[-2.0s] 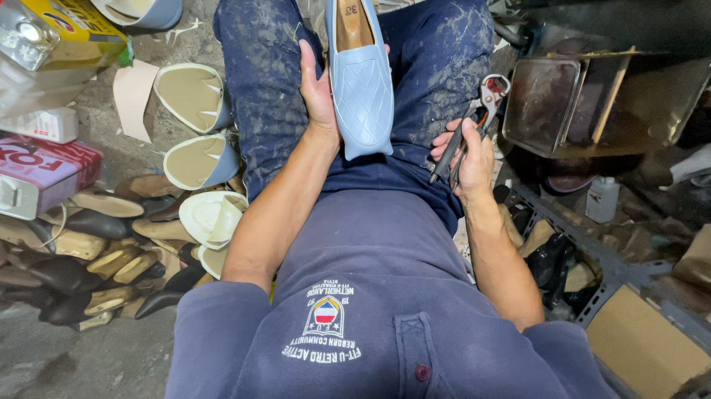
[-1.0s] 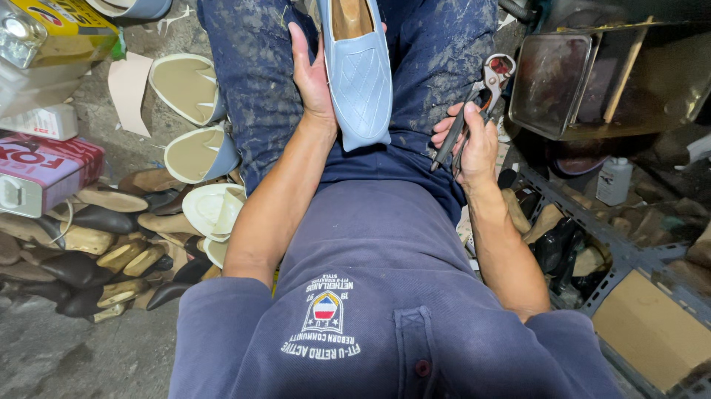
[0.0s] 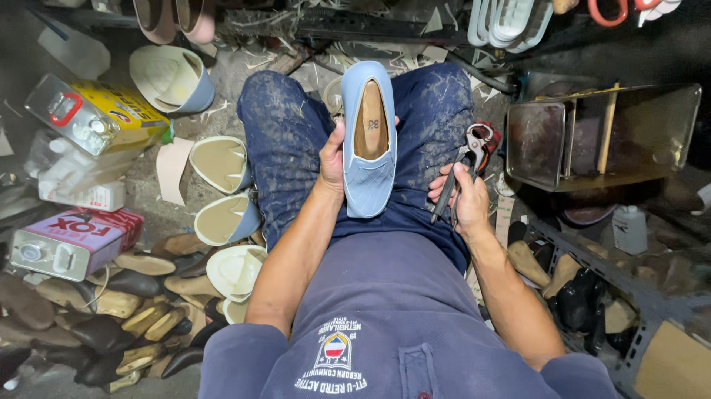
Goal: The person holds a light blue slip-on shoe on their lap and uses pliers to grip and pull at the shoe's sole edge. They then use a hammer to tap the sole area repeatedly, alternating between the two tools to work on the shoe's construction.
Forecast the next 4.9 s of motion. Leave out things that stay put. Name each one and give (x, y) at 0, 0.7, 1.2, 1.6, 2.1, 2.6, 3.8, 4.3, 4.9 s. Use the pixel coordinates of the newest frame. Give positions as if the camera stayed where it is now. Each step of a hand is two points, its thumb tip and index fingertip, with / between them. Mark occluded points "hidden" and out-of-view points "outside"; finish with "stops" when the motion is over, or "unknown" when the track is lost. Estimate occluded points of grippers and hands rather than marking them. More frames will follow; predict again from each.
light blue slip-on shoe on a last: (369, 140) (368, 138) (376, 141) (379, 142) (355, 129) (362, 116) (367, 125) (372, 139) (370, 127)
metal pliers with dark handles: (464, 166) (465, 166) (440, 172) (447, 174) (455, 164) (430, 128) (450, 143) (461, 165) (445, 151)
left hand: (344, 125)/(372, 107) (342, 121)/(372, 106) (351, 171)/(345, 167) (347, 100)/(346, 115) (392, 138)/(378, 107) (397, 104)/(382, 101) (403, 138)/(410, 90) (403, 155)/(419, 105) (404, 141)/(415, 92)
right hand: (458, 165)/(443, 170) (458, 166)/(442, 171) (433, 175)/(419, 182) (440, 178)/(424, 189) (450, 183)/(440, 179) (443, 146)/(405, 146) (448, 161)/(447, 165) (492, 192)/(472, 151) (449, 172)/(448, 178)

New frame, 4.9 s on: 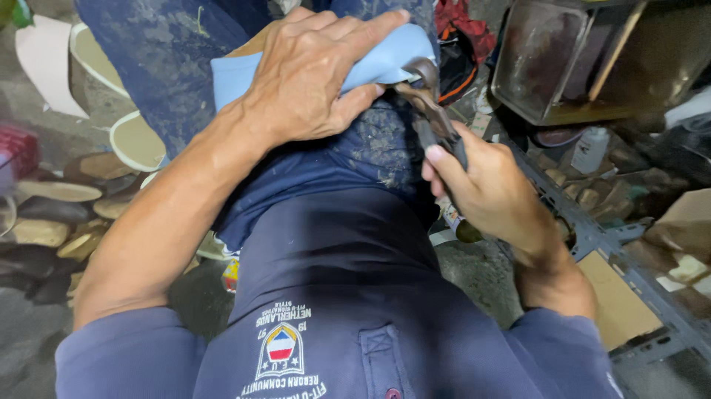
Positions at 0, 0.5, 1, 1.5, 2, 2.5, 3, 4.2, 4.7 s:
light blue slip-on shoe on a last: (327, 69) (328, 42) (322, 78) (319, 78) (327, 73) (331, 73) (317, 113) (286, 50) (289, 54)
metal pliers with dark handles: (433, 113) (417, 87) (412, 120) (417, 113) (417, 65) (395, 69) (458, 113) stops
left hand: (378, 92)/(401, 16) (374, 62)/outside (376, 93)/(397, 24) (403, 60)/(384, 39) (373, 36)/(355, 9) (350, 58)/(370, 5) (379, 195)/(412, 142) (229, 30)/outside (233, 28)/outside
right hand: (435, 146)/(431, 150) (415, 111)/(416, 87) (417, 137)/(414, 129) (415, 133)/(413, 142) (420, 105)/(434, 67) (416, 108)/(425, 71) (447, 126)/(435, 121) (448, 122)/(437, 112) (447, 122)/(435, 112)

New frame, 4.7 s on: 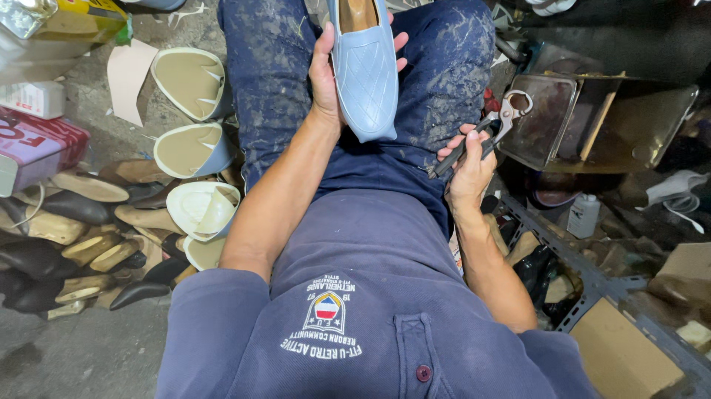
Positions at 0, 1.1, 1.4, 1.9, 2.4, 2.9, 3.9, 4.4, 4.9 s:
light blue slip-on shoe on a last: (363, 55) (395, 54) (437, 56) (405, 57) (403, 54) (391, 75) (394, 67) (391, 72) (395, 67)
metal pliers with dark handles: (487, 132) (487, 141) (488, 144) (458, 101) (519, 61) (478, 105) (466, 113) (460, 114) (470, 104)
left hand: (328, 29)/(379, 12) (385, 118)/(328, 36) (433, 81)/(437, 15) (425, 64)/(434, 27) (424, 66)/(440, 20) (426, 92)/(443, 34) (421, 81)/(439, 29) (426, 84)/(442, 37) (426, 73)/(436, 38)
right hand: (475, 134)/(463, 129) (466, 151)/(458, 147) (480, 158)/(467, 142) (471, 125)/(442, 113) (528, 89)/(513, 80) (518, 121)/(503, 92) (517, 128)/(485, 97) (497, 137)/(488, 118) (501, 125)/(478, 92)

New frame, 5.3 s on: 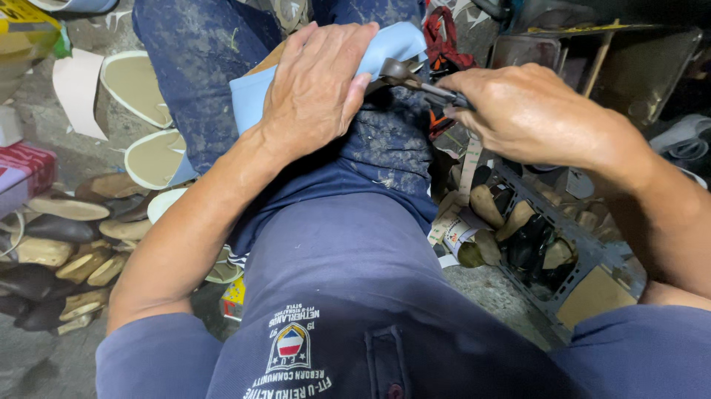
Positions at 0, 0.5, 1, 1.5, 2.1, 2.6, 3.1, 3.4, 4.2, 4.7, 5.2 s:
light blue slip-on shoe on a last: (328, 73) (324, 77) (316, 83) (328, 72) (338, 67) (325, 95) (333, 86) (337, 87) (327, 86) (344, 85) (344, 89)
metal pliers with dark handles: (428, 88) (430, 98) (420, 104) (415, 109) (423, 92) (416, 120) (426, 103) (417, 124) (386, 190) stops
cobbler's hammer with wooden handle: hidden hidden hidden hidden hidden hidden hidden hidden hidden (499, 81) (471, 86)
left hand: (365, 77)/(371, 29) (365, 84)/(373, 40) (376, 80)/(367, 45) (369, 78)/(380, 27) (373, 69)/(379, 29) (387, 93)/(385, 52) (384, 85)/(382, 46) (395, 95)/(394, 55) (383, 59)/(376, 26) (375, 78)/(391, 19) (373, 88)/(390, 18)
right hand: (453, 114)/(440, 92) (470, 108)/(447, 87) (456, 122)/(442, 114) (430, 137)/(411, 104) (443, 109)/(434, 91) (432, 131)/(441, 124) (450, 127)/(430, 95) (433, 144)/(434, 127) unknown

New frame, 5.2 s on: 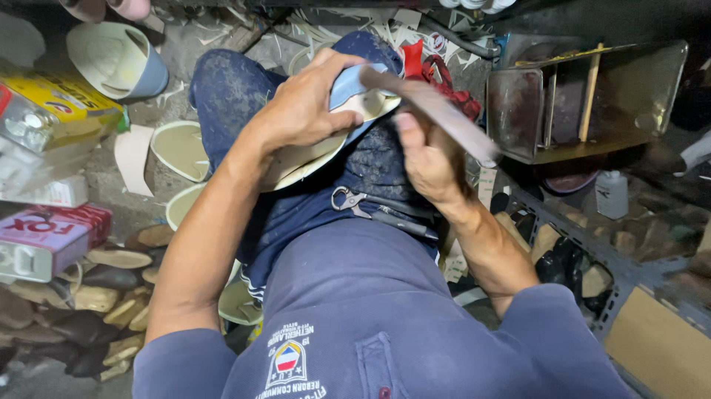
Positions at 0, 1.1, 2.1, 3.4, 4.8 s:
light blue slip-on shoe on a last: (331, 124) (313, 133) (334, 156) (309, 98) (295, 101)
metal pliers with dark handles: (382, 211) (382, 211) (382, 211) (382, 211) (401, 206)
cobbler's hammer with wooden handle: (429, 109) (441, 128) (511, 123) (495, 63) outside
left hand: (357, 121)/(365, 65) (369, 133)/(335, 113) (340, 188)/(320, 152) (322, 171)/(302, 150) (251, 91)/(306, 68)
right hand: (400, 117)/(392, 75) (429, 146)/(429, 125) (483, 135)/(471, 139) (475, 57)/(492, 49) (420, 211)/(422, 199)

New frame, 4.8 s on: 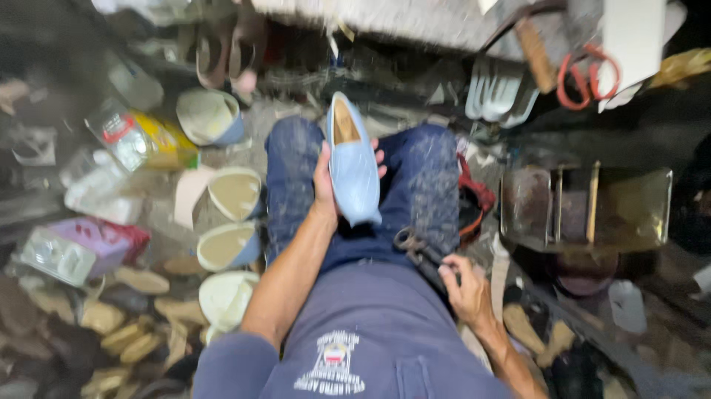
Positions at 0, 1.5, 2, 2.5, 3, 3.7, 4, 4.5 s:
light blue slip-on shoe on a last: (352, 161) (372, 161) (370, 150) (383, 157) (373, 147) (359, 142) (361, 151) (348, 147)
metal pliers with dark handles: (427, 259) (442, 203) (411, 204) (425, 218) (409, 199) (385, 187) (381, 208) (359, 210)
left hand: (325, 146)/(367, 139) (382, 153)/(374, 124) (368, 173)/(362, 139) (378, 195)/(374, 169) (366, 180)/(363, 154) (351, 170)/(344, 139) (340, 199)/(349, 159) (324, 166)/(321, 144)
right hand: (441, 271)/(443, 262) (432, 221)/(421, 225) (403, 243)/(366, 227) (411, 260)/(388, 249) (400, 239)/(378, 250) (379, 218)/(374, 206) (382, 236)/(377, 228) (367, 234)/(365, 227)

